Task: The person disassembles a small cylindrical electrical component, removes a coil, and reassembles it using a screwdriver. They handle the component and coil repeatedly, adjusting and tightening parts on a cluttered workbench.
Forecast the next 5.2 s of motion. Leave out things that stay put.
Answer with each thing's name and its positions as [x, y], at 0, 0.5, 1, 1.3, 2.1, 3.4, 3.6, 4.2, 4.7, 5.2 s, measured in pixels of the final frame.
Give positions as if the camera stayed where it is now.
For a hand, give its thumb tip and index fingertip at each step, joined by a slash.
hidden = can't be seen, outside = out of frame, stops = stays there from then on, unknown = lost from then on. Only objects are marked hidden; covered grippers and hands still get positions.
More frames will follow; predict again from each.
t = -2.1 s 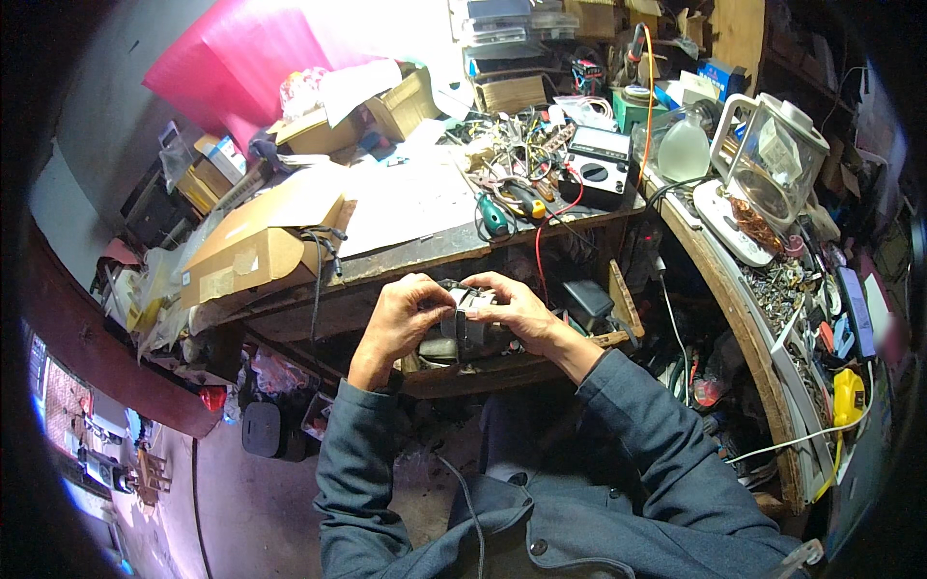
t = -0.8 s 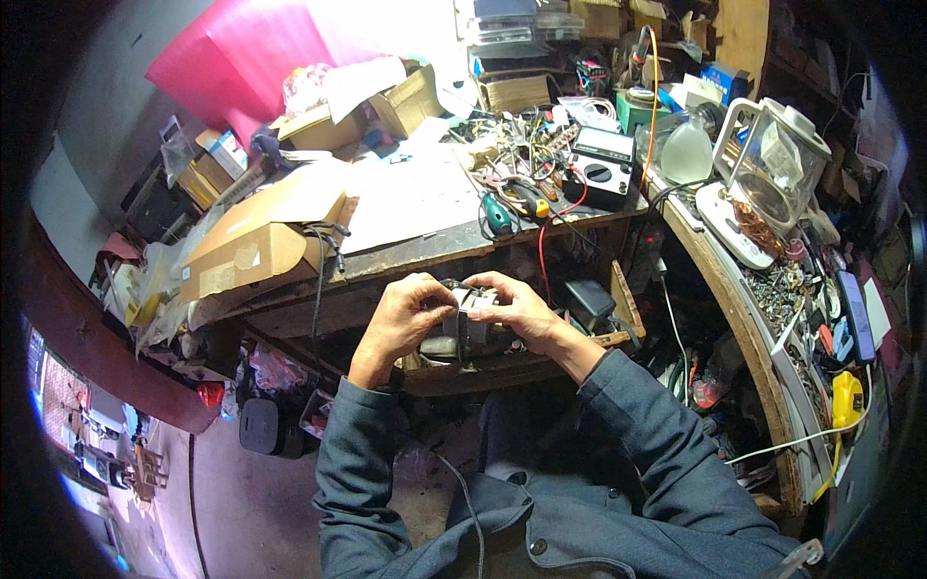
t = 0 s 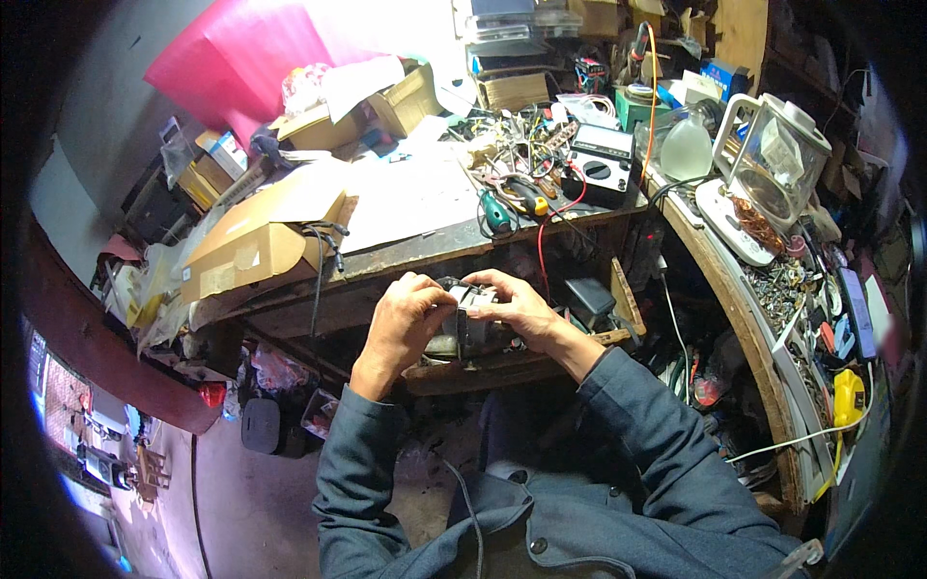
left hand: [448, 310]/[450, 301] [448, 313]/[451, 302] [450, 323]/[458, 304] [448, 329]/[453, 296] [446, 315]/[450, 305] stops

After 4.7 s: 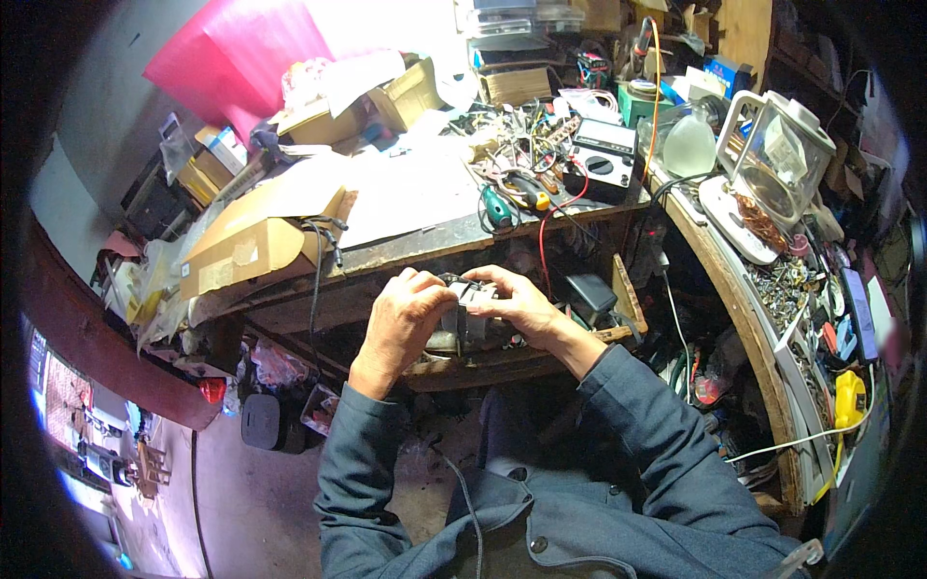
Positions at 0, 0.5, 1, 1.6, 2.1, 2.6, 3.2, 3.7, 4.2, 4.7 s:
small cylindrical metal motor: [469, 314] [469, 314] [469, 314] [470, 312] [470, 313] [471, 313] [467, 293] [468, 296] [465, 308] [439, 306]
left hand: [450, 305]/[451, 300] [450, 308]/[449, 300] [450, 306]/[449, 297] [444, 308]/[453, 296] [448, 308]/[452, 300] [449, 306]/[449, 300] [477, 313]/[458, 284] [473, 306]/[457, 287] [492, 328]/[446, 288] [473, 328]/[412, 289]
right hand: [470, 312]/[462, 280] [471, 312]/[463, 282] [471, 311]/[464, 281] [471, 309]/[464, 280] [471, 311]/[463, 280] [471, 311]/[463, 280] [481, 296]/[474, 268] [486, 294]/[475, 271] [477, 304]/[460, 272] [449, 295]/[441, 270]

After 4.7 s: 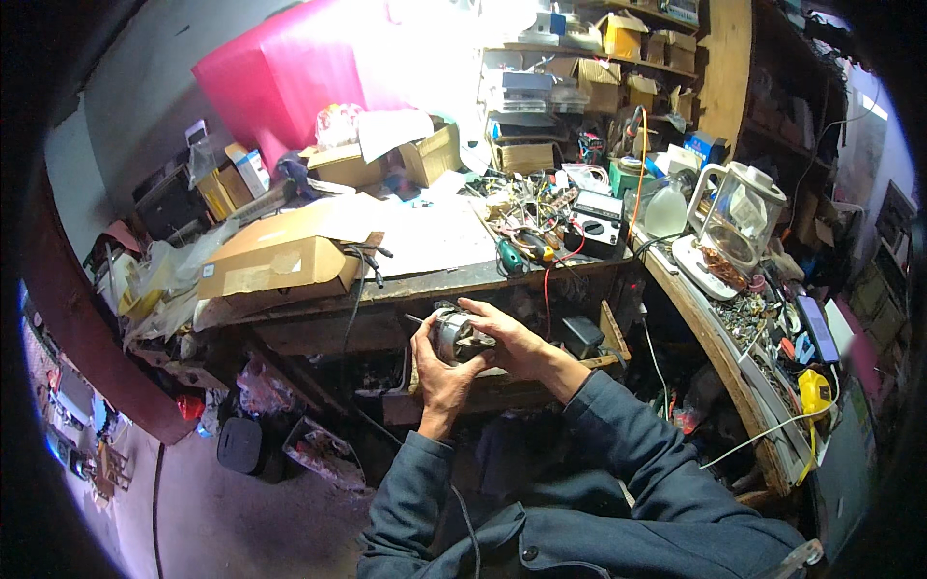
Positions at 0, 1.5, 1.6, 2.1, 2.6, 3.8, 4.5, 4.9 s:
small cylindrical metal motor: [458, 334] [434, 334] stops
long screwdriver with black and yellow handle: [527, 232] [588, 226] [590, 282] [573, 342] [566, 342] [562, 322] [564, 317] [558, 315]
left hand: [485, 354]/[434, 318] [462, 344]/[409, 321] [464, 344]/[411, 321] [463, 344]/[408, 322] [465, 344]/[409, 322] [458, 346]/[405, 322] stops
right hand: [471, 322]/[460, 305] [647, 245]/[657, 235] [665, 293]/[673, 282] [674, 343]/[681, 329] [668, 346]/[679, 331] [662, 322]/[701, 274] [639, 325]/[717, 276] [641, 319]/[714, 273]

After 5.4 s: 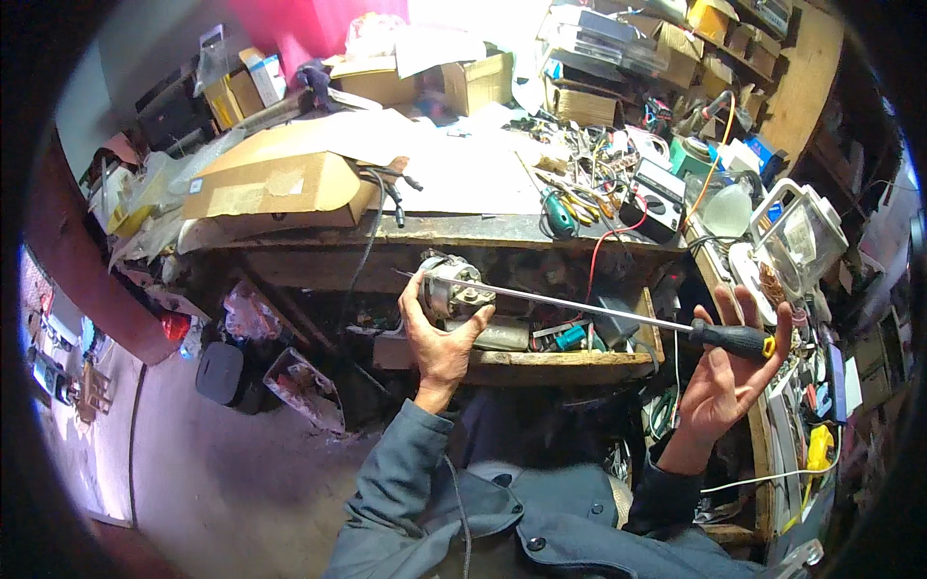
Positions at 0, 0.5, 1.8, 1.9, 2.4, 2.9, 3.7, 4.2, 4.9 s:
long screwdriver with black and yellow handle: [616, 314] [614, 313] [609, 316] [606, 324] [605, 313] [608, 314] [603, 317] [606, 318] [662, 323]
right hand: [735, 350]/[789, 305] [720, 336]/[776, 299] [731, 349]/[779, 305] [716, 353]/[774, 310] [719, 344]/[771, 306] [716, 354]/[771, 314] [711, 356]/[776, 321] [713, 353]/[774, 330] [754, 365]/[791, 335]

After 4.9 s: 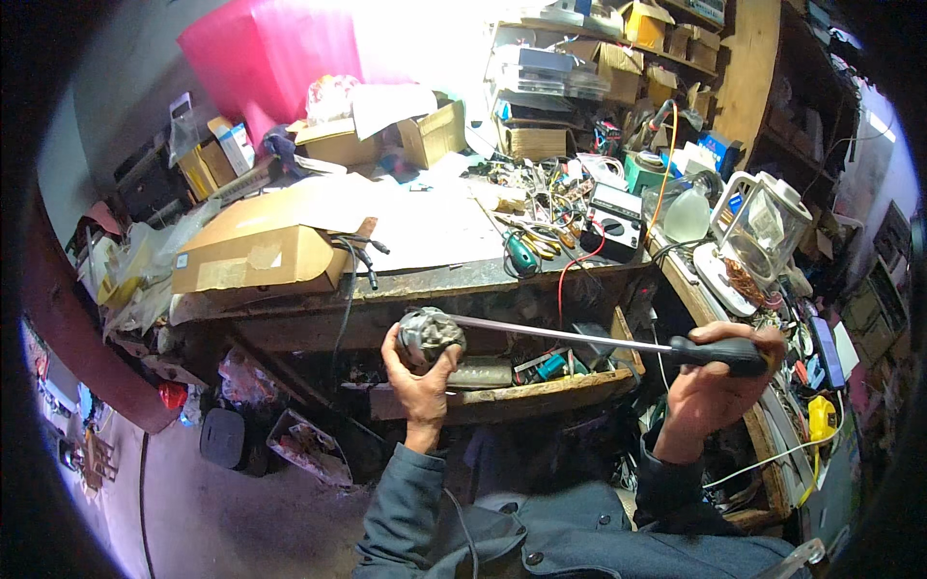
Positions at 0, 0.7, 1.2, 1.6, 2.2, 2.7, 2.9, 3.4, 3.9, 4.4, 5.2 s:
small cylindrical metal motor: [430, 339] [429, 340] [436, 356] [184, 474] [399, 500] [356, 458] hidden hidden hidden hidden hidden
long screwdriver with black and yellow handle: [616, 343] [544, 222] [533, 230] stops
left hand: [452, 350]/[397, 325] [455, 352]/[399, 324] [474, 403]/[387, 344] [188, 562]/[148, 465] [378, 488]/[390, 490] [344, 457]/[352, 458] [353, 469]/[358, 472] [388, 502]/[393, 502] [299, 445]/[313, 454] [274, 443]/[296, 420] [393, 410]/[375, 378]
right hand: [710, 364]/[751, 325] [551, 234]/[556, 227] [486, 356]/[479, 340] [457, 387]/[462, 379] [450, 413]/[466, 397] [451, 415]/[467, 397] [449, 414]/[465, 397] [449, 414]/[466, 396] [442, 415]/[456, 396] [449, 415]/[465, 392] [460, 285]/[464, 272]

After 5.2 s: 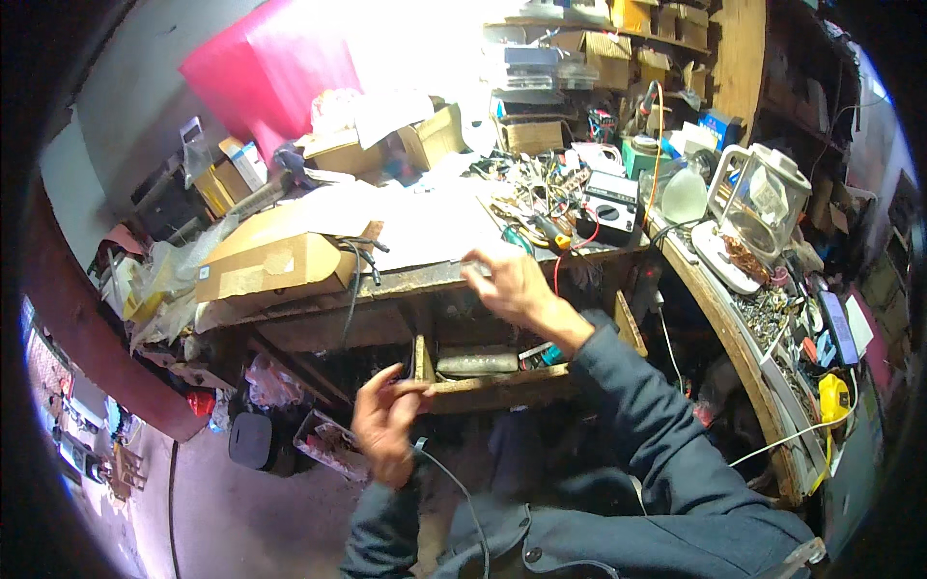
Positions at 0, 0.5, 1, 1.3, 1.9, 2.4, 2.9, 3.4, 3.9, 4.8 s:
crumpled off-white tissue: hidden [507, 197] [470, 223] [439, 319] [446, 360] [445, 384] [457, 337] [412, 388] [419, 415] [448, 435]
left hand: [404, 390]/[389, 361] [434, 322]/[435, 308] [385, 325]/[425, 304] [416, 332]/[439, 311] [438, 355]/[438, 352] [373, 410]/[454, 391] [362, 422]/[440, 393] [373, 418]/[410, 389] [410, 415]/[424, 404] [436, 427]/[448, 408]
right hand: [469, 275]/[472, 262] [510, 187]/[518, 180] [470, 221]/[470, 215] [453, 349]/[447, 326] [472, 376]/[471, 355] [435, 396]/[445, 395] [452, 338]/[455, 349] [419, 460]/[406, 412] [452, 455]/[436, 435] [460, 428]/[457, 421]

